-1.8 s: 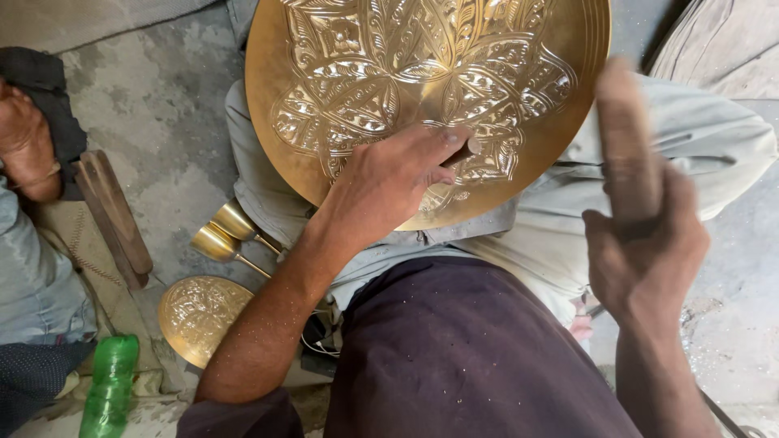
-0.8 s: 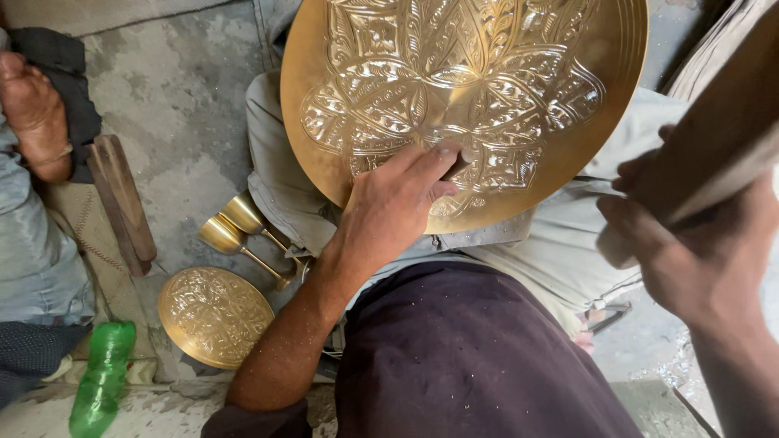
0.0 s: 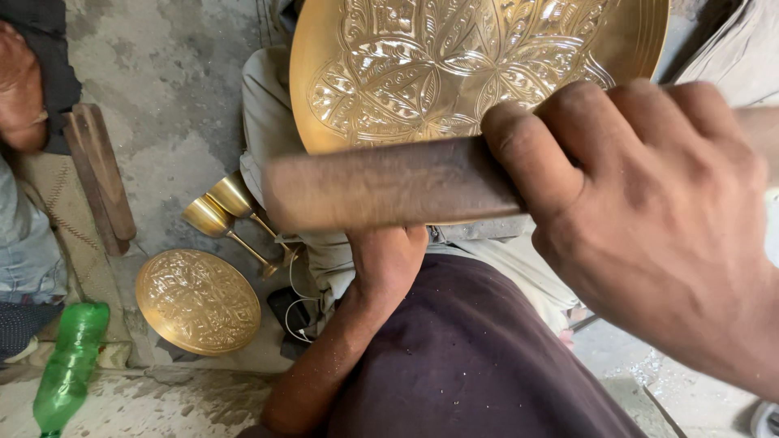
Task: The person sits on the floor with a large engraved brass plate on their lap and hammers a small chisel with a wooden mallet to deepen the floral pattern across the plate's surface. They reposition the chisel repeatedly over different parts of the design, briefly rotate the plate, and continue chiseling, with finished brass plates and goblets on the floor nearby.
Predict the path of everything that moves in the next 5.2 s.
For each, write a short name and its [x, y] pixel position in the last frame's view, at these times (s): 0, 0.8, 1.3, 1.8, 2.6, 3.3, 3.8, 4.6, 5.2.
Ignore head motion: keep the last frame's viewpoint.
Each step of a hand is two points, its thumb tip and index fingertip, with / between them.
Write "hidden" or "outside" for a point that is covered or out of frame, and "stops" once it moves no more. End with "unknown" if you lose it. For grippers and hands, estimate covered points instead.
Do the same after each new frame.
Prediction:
large engraved brass plate: [477, 68] [477, 68] [477, 68] [477, 68] [477, 68] [477, 68] [428, 55] [435, 25] [435, 25]
wooden mallet stick: [511, 173] [564, 133] [629, 182] [598, 211] [606, 130] [535, 248] [488, 231] [488, 231] [559, 185]
small chisel: [415, 172] [409, 168] [484, 139] [447, 99] [447, 108] [244, 160] [288, 156] [321, 179] [464, 61]
left hand: [414, 196]/[409, 189] [430, 168]/[409, 165] [454, 149]/[471, 137] [458, 133]/[450, 89] [465, 132]/[452, 104] [272, 172]/[261, 154] [320, 164]/[305, 157] [335, 179]/[325, 169] [471, 86]/[473, 53]
right hand: [556, 183]/[519, 116] [633, 130]/[597, 72] [642, 183]/[665, 150] [580, 220]/[622, 185] [714, 93]/[741, 22] [521, 251]/[547, 228] [398, 157]/[540, 93] [543, 166]/[573, 150] [545, 183]/[613, 140]

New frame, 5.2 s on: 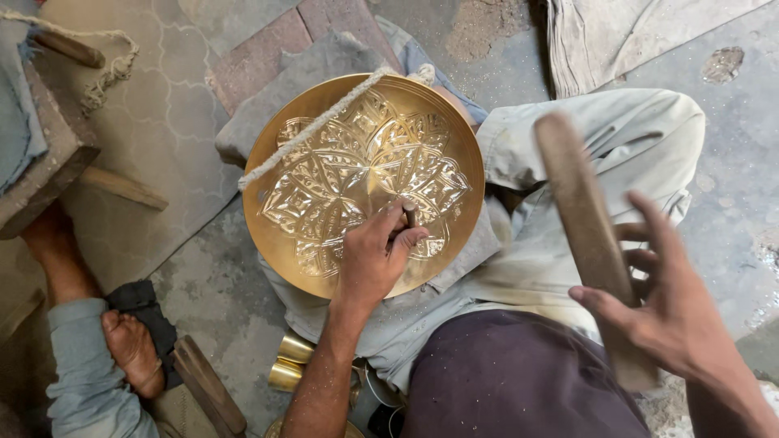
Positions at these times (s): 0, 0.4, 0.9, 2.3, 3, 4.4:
wooden mallet stick: [595, 249] [559, 193] [556, 211] [583, 275] [574, 210] [587, 182]
small chisel: [408, 214] [406, 216] [430, 218] [464, 248] [436, 231] [427, 246]
left hand: [427, 232]/[412, 203] [431, 228]/[416, 207] [431, 236]/[432, 211] [443, 253]/[468, 241] [442, 242]/[434, 221] [452, 255]/[431, 249]
right hand: [566, 288]/[613, 203] [536, 227]/[556, 180] [562, 235]/[557, 190] [580, 274]/[590, 243] [586, 214]/[568, 180] [587, 201]/[587, 171]

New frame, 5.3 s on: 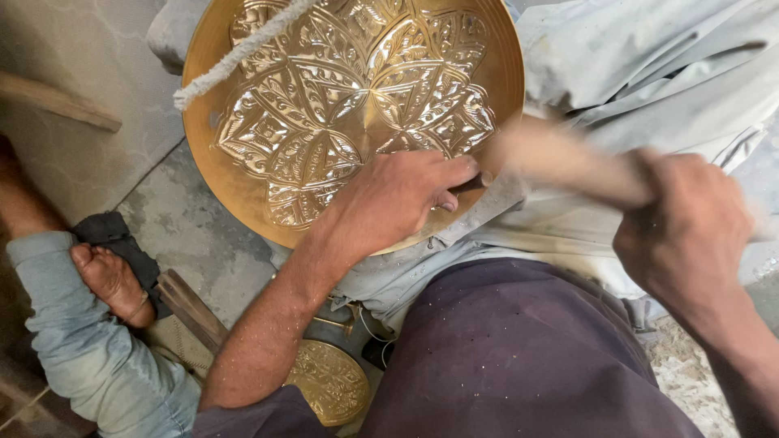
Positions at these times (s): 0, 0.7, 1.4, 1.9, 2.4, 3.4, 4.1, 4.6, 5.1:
wooden mallet stick: [621, 180] [640, 124] [578, 119] [587, 56] [578, 107] [598, 119] [591, 142] [644, 125] [563, 102]
small chisel: [472, 181] [401, 165] [406, 180] [401, 173] [402, 174] [403, 179] [406, 179] [389, 182] [397, 178]
left hand: [451, 193]/[472, 169] [424, 185]/[406, 152] [429, 186]/[404, 176] [424, 183]/[405, 163] [427, 186]/[406, 166] [424, 193]/[406, 165] [422, 192]/[404, 169] [417, 196]/[403, 176] [424, 189]/[407, 178]
right hand: [633, 195]/[643, 162] [616, 162]/[662, 100] [624, 112]/[586, 55] [615, 114]/[598, 33] [619, 111]/[603, 76] [639, 127]/[616, 64] [642, 141]/[622, 89] [673, 141]/[669, 87] [632, 94]/[582, 34]

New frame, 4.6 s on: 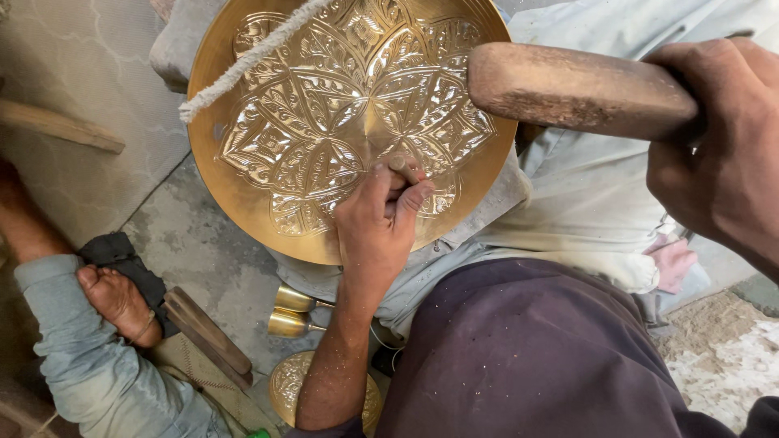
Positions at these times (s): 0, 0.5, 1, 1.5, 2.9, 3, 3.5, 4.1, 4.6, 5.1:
wooden mallet stick: [639, 101] [563, 80] [592, 40] [589, 49] [583, 68] [586, 12] outside [559, 81] [530, 62] [548, 9]
small chisel: [400, 172] [408, 167] [419, 155] [419, 156] [415, 161] [416, 152] [413, 150] [410, 158] [411, 148] [413, 144]
left hand: [428, 184]/[414, 165] [435, 176]/[418, 167] [441, 164]/[426, 160] [440, 167]/[425, 166] [432, 161]/[419, 152] [431, 162]/[419, 150] [427, 163]/[416, 145] [419, 162]/[410, 149] [428, 165]/[413, 151] [427, 160]/[411, 148]
right hand: [667, 114]/[659, 64] [626, 69]/[577, 16] [617, 49]/outside [632, 59]/[591, 4] [610, 74]/[591, 25] [592, 85]/[594, 39] [590, 74]/[585, 22] [598, 83]/[570, 43] [542, 93]/[557, 15] [552, 64]/[551, 8]

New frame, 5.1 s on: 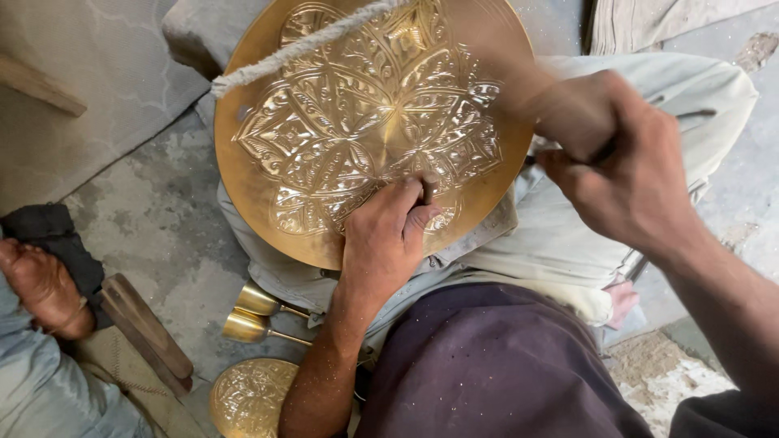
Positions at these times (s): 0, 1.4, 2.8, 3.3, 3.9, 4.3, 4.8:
wooden mallet stick: [562, 107] [561, 141] [530, 134] [505, 183] [504, 166] [509, 185] [551, 129]
small chisel: [426, 189] [397, 184] [414, 193] [414, 203] [415, 197] [415, 203] [415, 186]
left hand: [436, 205]/[423, 191] [412, 206]/[402, 177] [419, 215]/[410, 194] [418, 215]/[409, 196] [416, 215]/[413, 194] [417, 216]/[417, 193] [427, 204]/[413, 182]
right hand: [558, 149]/[565, 107] [544, 200]/[569, 157] [532, 179]/[525, 145] [520, 186]/[523, 154] [531, 196]/[530, 163] [537, 199]/[532, 164] [556, 155]/[584, 120]

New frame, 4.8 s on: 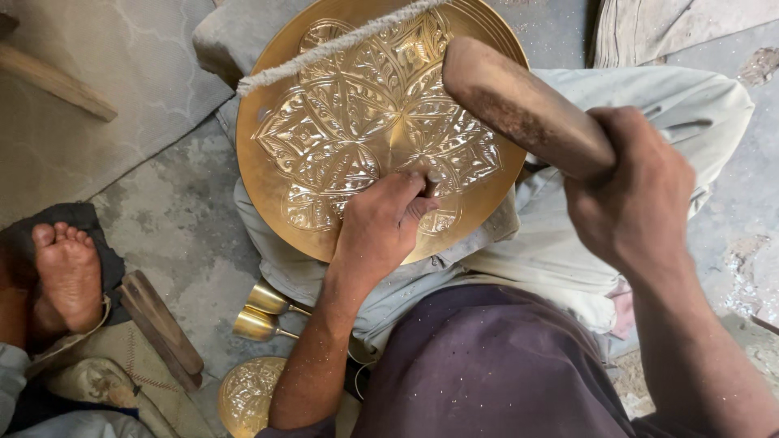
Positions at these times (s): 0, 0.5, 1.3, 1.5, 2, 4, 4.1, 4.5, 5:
wooden mallet stick: [560, 131] [579, 119] [544, 169] [543, 175] [612, 136] [551, 80] [581, 94] [631, 167] [680, 134]
small chisel: [430, 185] [438, 178] [431, 196] [436, 192] [441, 189] hidden hidden [426, 210] [453, 204]
right hand: [565, 156]/[591, 123] [548, 166]/[567, 127] [558, 174]/[558, 140] [552, 172]/[555, 150] [572, 187]/[584, 157] [501, 156]/[532, 106] [528, 173]/[554, 130] [589, 213]/[624, 179] [597, 182]/[630, 144]

